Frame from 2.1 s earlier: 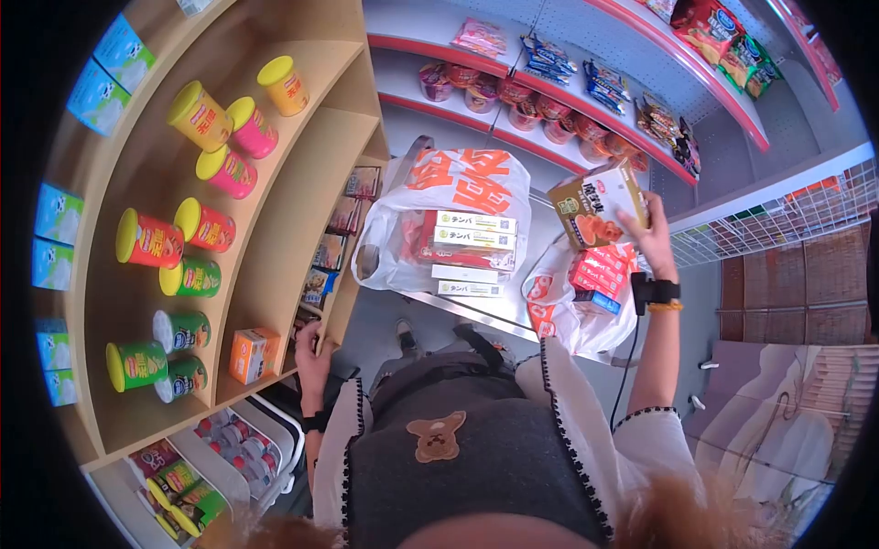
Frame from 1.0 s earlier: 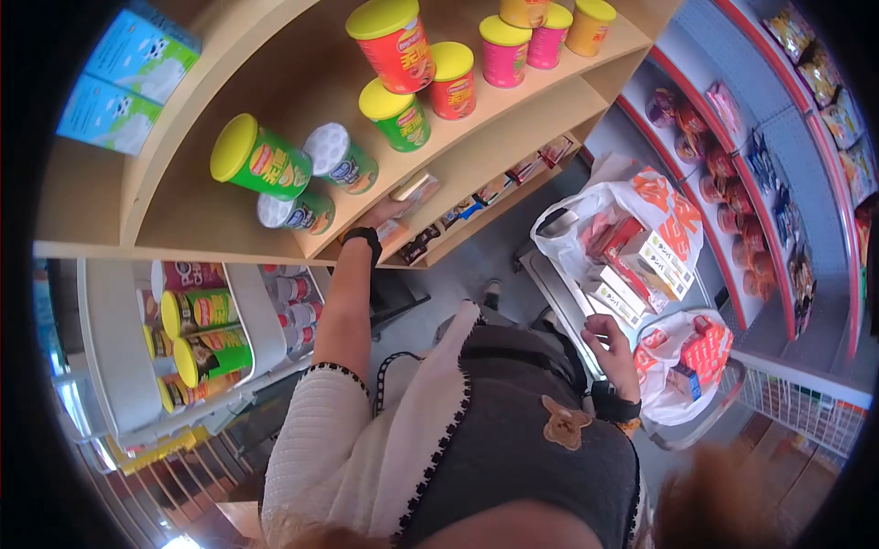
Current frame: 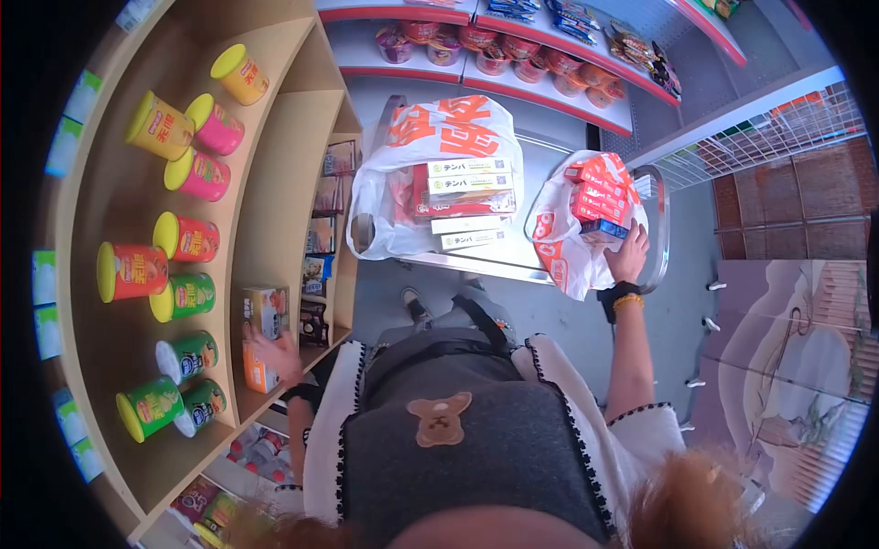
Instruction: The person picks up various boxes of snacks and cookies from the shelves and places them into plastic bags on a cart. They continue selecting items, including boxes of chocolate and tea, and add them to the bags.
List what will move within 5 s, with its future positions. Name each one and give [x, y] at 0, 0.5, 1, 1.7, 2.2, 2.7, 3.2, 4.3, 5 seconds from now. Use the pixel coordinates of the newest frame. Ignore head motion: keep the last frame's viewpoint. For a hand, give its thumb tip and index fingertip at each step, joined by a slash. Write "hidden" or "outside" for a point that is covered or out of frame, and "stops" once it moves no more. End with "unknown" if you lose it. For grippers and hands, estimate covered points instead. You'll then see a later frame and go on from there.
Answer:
pair of white and yellow cookie boxes: [470, 176] [470, 176] [429, 219] [269, 238] [271, 247] [280, 255] stops
pair of white and yellow cookie boxes: [468, 232] [468, 232] [468, 232] [468, 232] [468, 232] [462, 242] [498, 215] [254, 236] [261, 246]
left hand: [281, 327]/[252, 322] [367, 295]/[351, 272] [411, 276]/[380, 228] [279, 264]/[251, 253] [282, 267]/[250, 242] [404, 257]/[398, 229] [461, 198]/[456, 184] [262, 237]/[251, 240] [270, 261]/[260, 254]
right hand: [610, 248]/[634, 220] [573, 231]/[602, 195] [459, 230]/[443, 188] [436, 264]/[435, 257] [479, 251]/[493, 225] [494, 250]/[490, 224] [517, 192]/[509, 177] [460, 237]/[457, 216] [471, 240]/[470, 223]

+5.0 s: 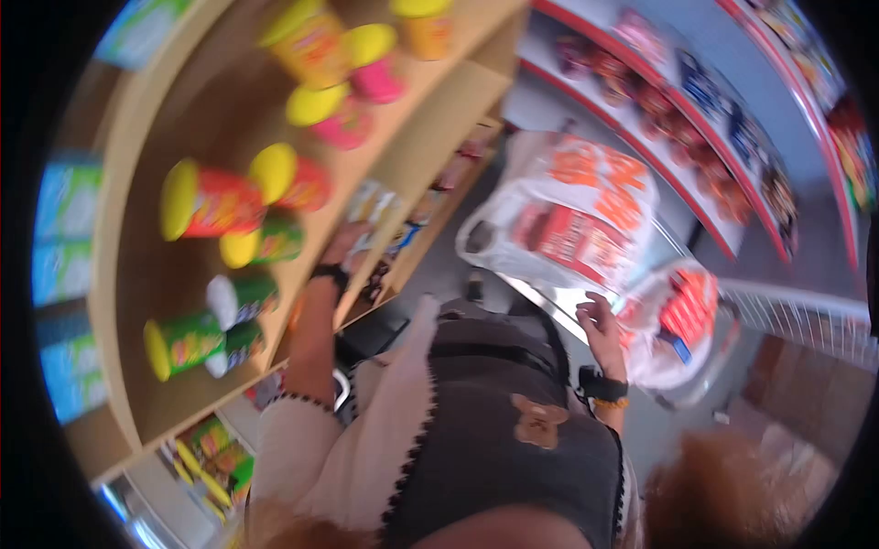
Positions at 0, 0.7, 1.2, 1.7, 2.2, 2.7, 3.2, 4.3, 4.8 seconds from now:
blue snack box: [674, 346] [691, 335] [569, 259] [413, 137] [397, 168] stops
pair of red cracker boxes: [692, 302] [692, 302] [692, 302] [692, 302] [692, 302] [692, 302] [689, 298] [727, 296] [598, 362]
left hand: [370, 224]/[360, 208] [581, 269]/[589, 233] [568, 231]/[555, 210] [415, 148]/[400, 134] [392, 169]/[378, 164] [408, 185]/[390, 155] [484, 252]/[475, 218] [586, 299]/[588, 262] [589, 378]/[592, 313]
right hand: [578, 314]/[584, 297] [695, 346]/[703, 337] [652, 307]/[657, 282] [633, 321]/[634, 315] [638, 340]/[641, 334] [672, 345]/[704, 339] [692, 302]/[699, 289] [730, 311]/[748, 278] [609, 378]/[613, 314]

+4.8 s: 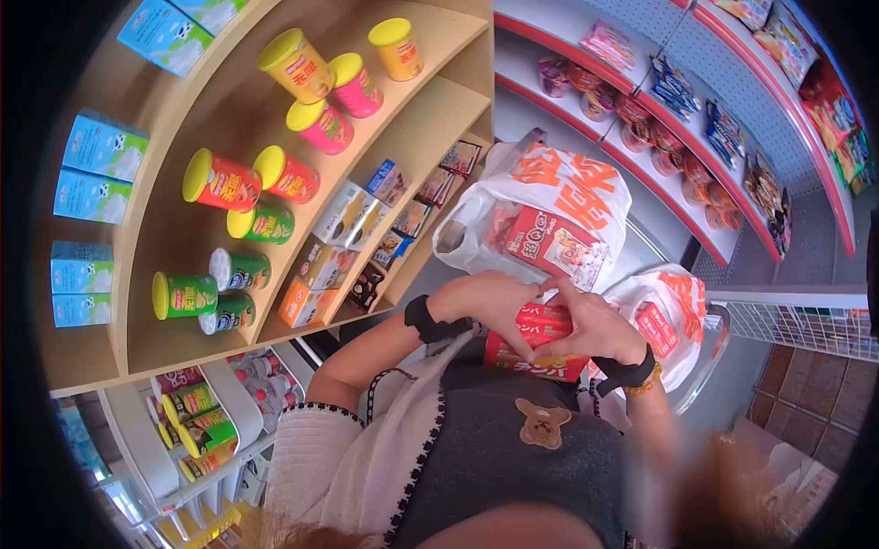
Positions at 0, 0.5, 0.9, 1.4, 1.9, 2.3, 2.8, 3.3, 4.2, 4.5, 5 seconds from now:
pair of red cracker boxes: [537, 340] [519, 227] [445, 116] [428, 142] [421, 142] [416, 148] stops
pair of red cracker boxes: [657, 329] [657, 329] [657, 329] [657, 329] [657, 329] [652, 322] [667, 296] [511, 173] [458, 98] [449, 109] [449, 109]
large dark red QQ snack box: [556, 247] [556, 247] [556, 247] [556, 247] [556, 247] [556, 247] [556, 247] [556, 247] [556, 247] [550, 241] [560, 272]
left hand: [526, 354]/[535, 294] [502, 250]/[501, 212] [445, 142]/[418, 122] [424, 162]/[407, 143] [421, 165]/[402, 139] [460, 184]/[446, 151] [551, 245]/[562, 211] [502, 187]/[501, 157] [468, 113]/[443, 95] [510, 205]/[517, 193] [518, 236]/[502, 214]
right hand: [542, 352]/[547, 290] [559, 225]/[531, 221] [575, 281]/[571, 276] [577, 320]/[577, 314] [579, 339]/[585, 332] [646, 347]/[672, 327] [682, 317]/[695, 300] [577, 287]/[598, 257] [546, 286]/[559, 271] [562, 267]/[601, 217] [579, 312]/[606, 267]

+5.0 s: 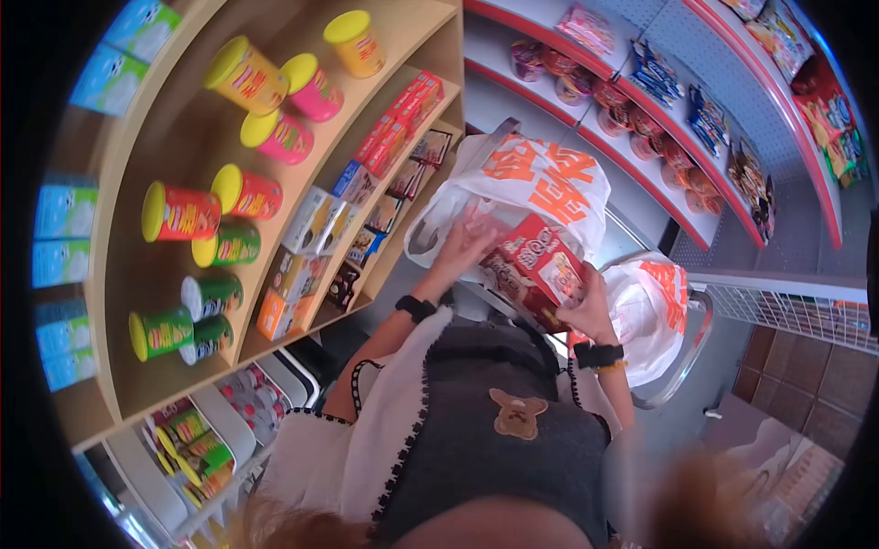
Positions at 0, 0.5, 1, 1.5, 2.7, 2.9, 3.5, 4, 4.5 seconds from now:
large dark red QQ snack box: [538, 270] [544, 256] [558, 249] [477, 283] [543, 249] [539, 260] [523, 260] [509, 259] [513, 260]
left hand: [494, 238]/[475, 213] [517, 246]/[499, 206] [495, 229]/[508, 225] [424, 296]/[427, 273] [362, 298]/[360, 294] [370, 274]/[363, 267] [420, 261]/[414, 230] [329, 305]/[330, 302] [263, 329]/[287, 320]
right hand: [559, 312]/[585, 264] [581, 299]/[593, 254] [565, 316]/[606, 245] [523, 334]/[501, 264] [583, 269]/[573, 264] [578, 283]/[576, 271] [525, 197]/[545, 165] [505, 277]/[529, 229] [510, 278]/[532, 226]

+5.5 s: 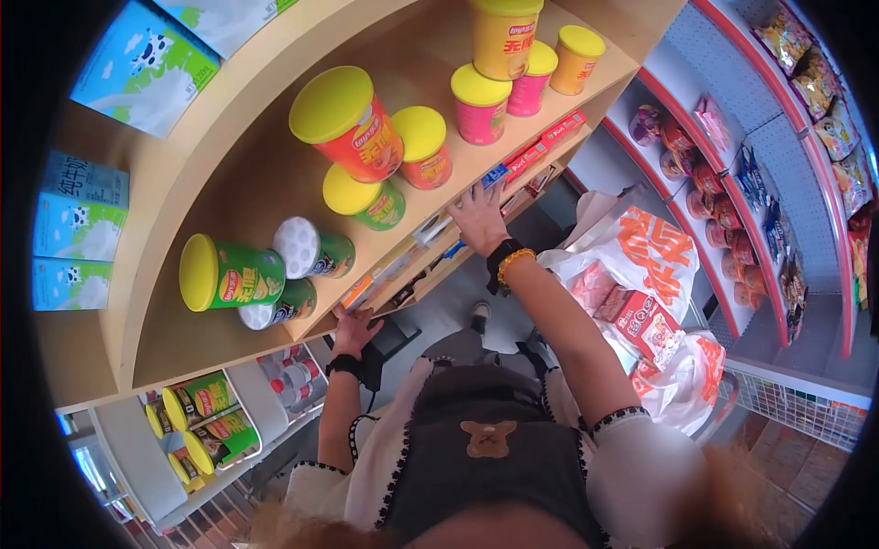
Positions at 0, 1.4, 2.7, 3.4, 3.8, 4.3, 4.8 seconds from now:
orange snack box: [360, 291] hidden hidden hidden hidden [380, 262] [370, 275]
left hand: [334, 297]/[358, 299] [386, 284]/[366, 265] [334, 265]/[366, 255] [399, 263]/[383, 254] [406, 260]/[393, 251] [400, 275]/[356, 251] [445, 349]/[410, 332]
right hand: [465, 225]/[448, 197] [513, 187]/[531, 153] [472, 218]/[503, 191] [510, 181]/[511, 155] [512, 184]/[530, 141] [653, 323]/[673, 283] [650, 359]/[680, 314]

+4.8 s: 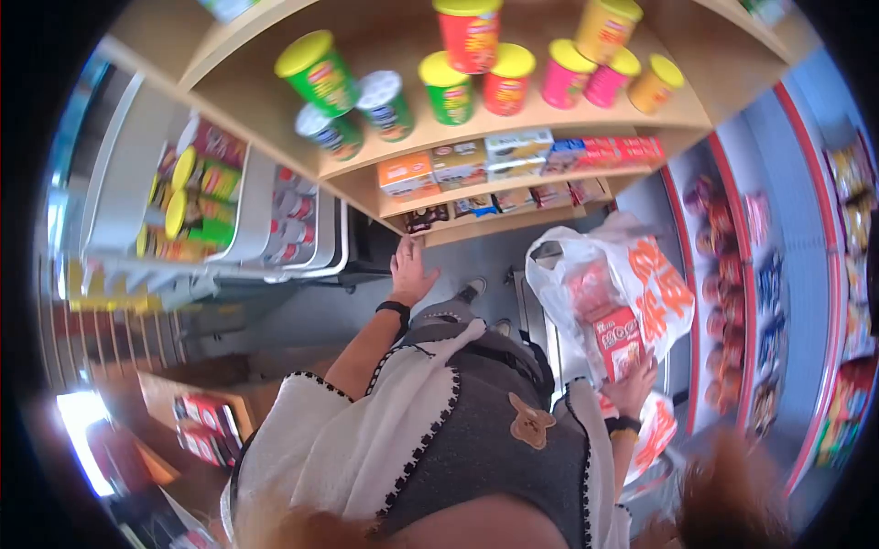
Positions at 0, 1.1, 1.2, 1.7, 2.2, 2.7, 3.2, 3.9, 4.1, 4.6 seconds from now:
pair of red cracker boxes: [597, 152] [597, 152] [597, 152] [597, 152] [597, 152] [597, 152] [597, 152] [618, 151] [615, 151] [610, 148]
large dark red QQ snack box: [617, 343] [615, 363] [615, 362] [613, 361] [614, 356] [615, 358] [619, 349] [629, 346] stops
left hand: [434, 269]/[414, 237] [431, 308]/[423, 291] [425, 302]/[418, 280] [390, 198]/[380, 161] [396, 196]/[384, 166] [389, 187]/[376, 166] [399, 190]/[391, 165] [605, 168]/[609, 127] [604, 170]/[604, 126] [601, 164]/[598, 137]
right hand: [609, 382]/[655, 350] [600, 395]/[640, 378] [600, 395]/[640, 376] [598, 393]/[639, 376] [599, 390]/[639, 374] [598, 390]/[640, 375] [599, 389]/[642, 372] [602, 382]/[647, 372] stops

